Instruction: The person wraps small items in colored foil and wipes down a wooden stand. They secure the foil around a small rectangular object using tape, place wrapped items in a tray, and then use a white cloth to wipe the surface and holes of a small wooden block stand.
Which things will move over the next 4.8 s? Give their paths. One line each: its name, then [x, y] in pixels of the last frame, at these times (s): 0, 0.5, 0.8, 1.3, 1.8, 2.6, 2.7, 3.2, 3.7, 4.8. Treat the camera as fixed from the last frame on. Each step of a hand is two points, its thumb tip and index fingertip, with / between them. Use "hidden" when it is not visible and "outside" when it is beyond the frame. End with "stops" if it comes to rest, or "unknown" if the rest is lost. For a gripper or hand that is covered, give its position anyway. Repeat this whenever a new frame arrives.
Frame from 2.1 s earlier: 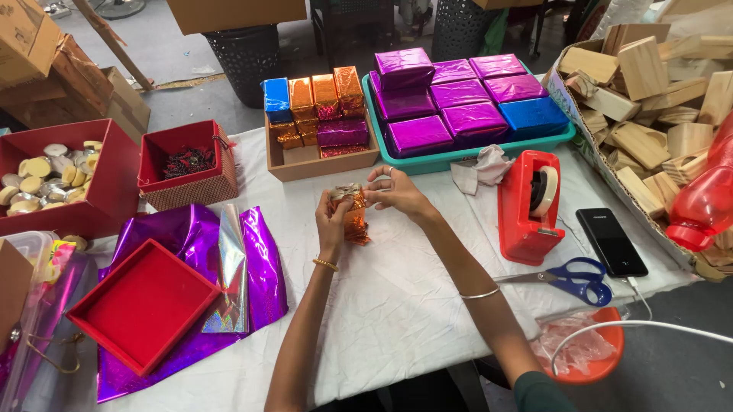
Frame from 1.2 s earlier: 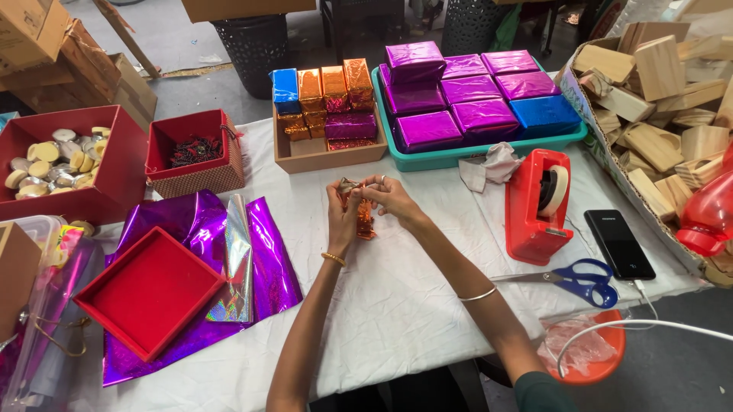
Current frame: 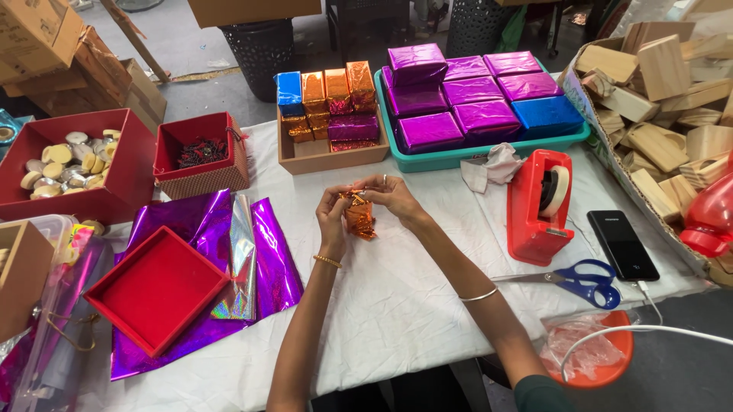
left hand: [347, 198]/[348, 189] [353, 200]/[352, 192] [362, 205]/[353, 194] [368, 210]/[361, 193] [366, 206]/[359, 192] stops
right hand: [363, 194]/[358, 187] [362, 198]/[360, 189] [365, 207]/[362, 189] [371, 205]/[373, 195] [562, 202]/[581, 201] [575, 214]/[565, 217] [573, 218]/[567, 217] [561, 233]/[556, 238] [567, 242]/[568, 248] [362, 182]/[382, 169]

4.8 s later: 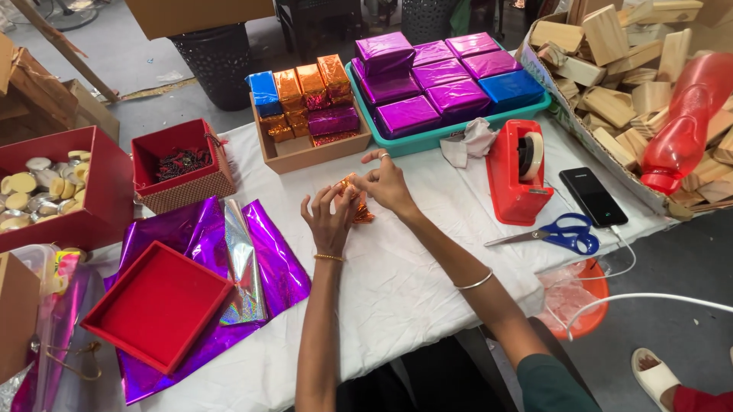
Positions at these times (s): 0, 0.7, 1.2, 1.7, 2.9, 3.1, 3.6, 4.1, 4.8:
orange foil-wrapped block: [356, 199] [354, 199] [355, 197] [354, 193] [321, 190] [319, 190] [328, 192] [350, 196] [354, 196]
left hand: [355, 198]/[349, 187] [359, 201]/[342, 200] [359, 198]/[341, 183] [366, 197]/[331, 180] [306, 191]/[301, 189] [304, 191]/[298, 189] [328, 195]/[309, 183] [350, 202]/[324, 184] [360, 210]/[341, 187]
right hand: [350, 176]/[367, 161] [355, 184]/[369, 165] [359, 196]/[379, 186] [361, 196]/[378, 187] [356, 207]/[359, 191] [358, 202]/[365, 193] [358, 206]/[360, 181] [389, 171]/[390, 168] [374, 188]/[375, 189]

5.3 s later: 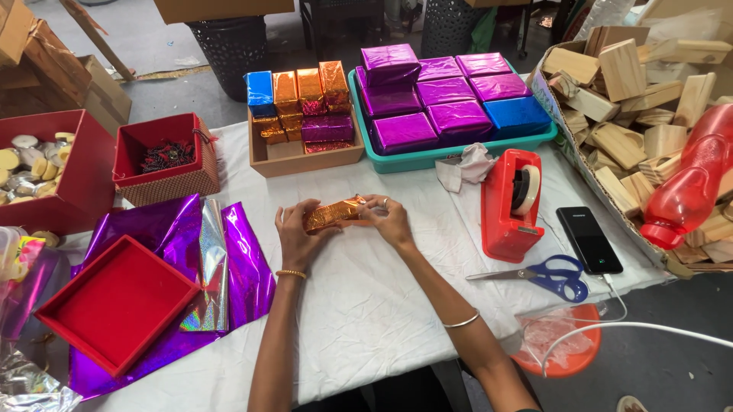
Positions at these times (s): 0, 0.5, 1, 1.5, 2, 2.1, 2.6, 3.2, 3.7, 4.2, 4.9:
orange foil-wrapped block: [336, 214] [340, 217] [349, 212] [347, 191] [350, 196] [348, 193] [353, 193] [353, 196] stops
left hand: [340, 231]/[318, 204] [343, 233]/[325, 205] [355, 223]/[339, 201] [351, 192]/[339, 175] [355, 192]/[330, 161] [356, 193]/[333, 163] [347, 177]/[340, 170] [312, 174]/[340, 171] [340, 189]/[341, 175] [342, 190]/[350, 183] [347, 191]/[351, 183]
right hand: [359, 209]/[362, 210] [369, 206]/[368, 199] [375, 203]/[377, 187] [386, 183]/[387, 174] [347, 211]/[346, 168] [349, 207]/[345, 170] [352, 201]/[346, 172] [350, 187]/[351, 174] [348, 183]/[352, 175] [356, 195]/[376, 170] [365, 163]/[367, 160]

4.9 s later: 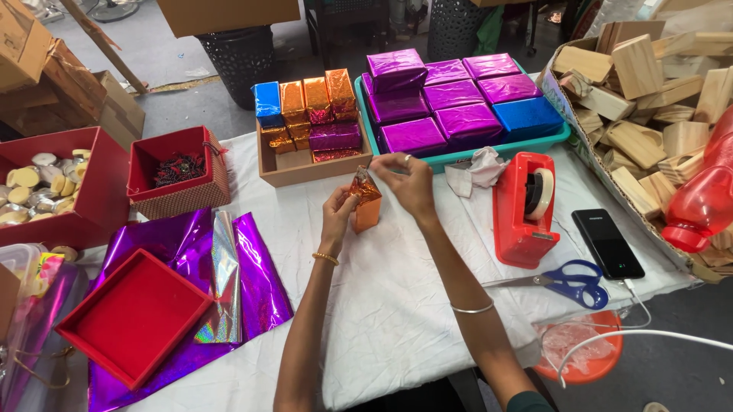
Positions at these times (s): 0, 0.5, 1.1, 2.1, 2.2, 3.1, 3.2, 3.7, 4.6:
right hand: [374, 166]/[375, 163] [370, 189]/[377, 183] [364, 196]/[365, 178] [366, 195]/[369, 176] [367, 195]/[369, 175] [365, 197]/[367, 182] [366, 198]/[367, 182] [366, 194]/[366, 178] [365, 191]/[362, 178]

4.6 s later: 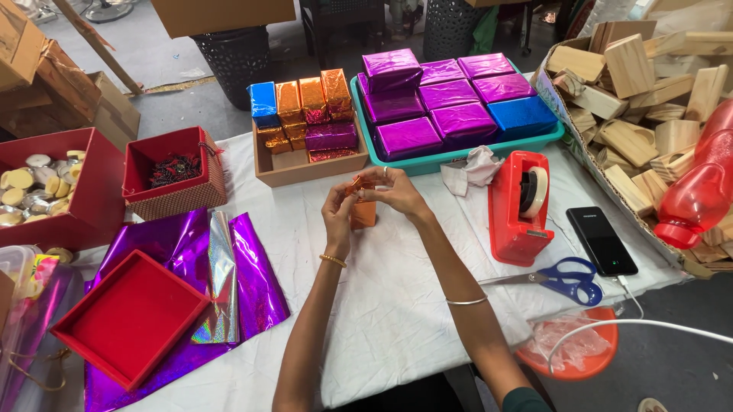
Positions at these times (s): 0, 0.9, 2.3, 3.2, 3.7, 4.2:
orange foil-wrapped block: [362, 205] [367, 203] [371, 195] [372, 192] stops
left hand: [353, 195]/[353, 185] [370, 203]/[360, 185] [370, 192]/[360, 185] [376, 197]/[361, 189] stops
right hand: [360, 194]/[356, 180] [374, 199]/[372, 191] [381, 214]/[380, 208] [401, 224]/[403, 220] [551, 204]/[546, 214] [548, 207]/[546, 208]

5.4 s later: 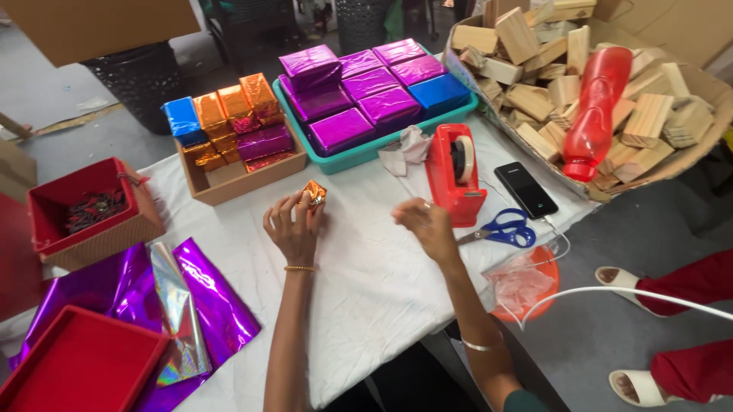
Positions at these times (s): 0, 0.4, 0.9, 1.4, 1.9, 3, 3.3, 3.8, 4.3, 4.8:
orange foil-wrapped block: [314, 197] [311, 196] [313, 198] [316, 198] [320, 196] [316, 194] [313, 201] [330, 198] [329, 194] [260, 149]
left hand: [321, 204]/[306, 194] [319, 204]/[312, 195] [322, 203]/[313, 193] [323, 204]/[312, 193] [324, 205]/[312, 192] [324, 206]/[306, 185] [316, 208]/[309, 193] [345, 216]/[306, 188] [313, 208]/[293, 185] [233, 158]/[228, 156]
right hand: [398, 214]/[400, 213] [323, 186]/[329, 151] [319, 190]/[330, 171] [322, 196]/[337, 183] [325, 198]/[343, 185] [329, 205]/[335, 192] [340, 180]/[335, 190] [344, 187]/[342, 176] [350, 178]/[351, 173] [354, 175]/[343, 180]

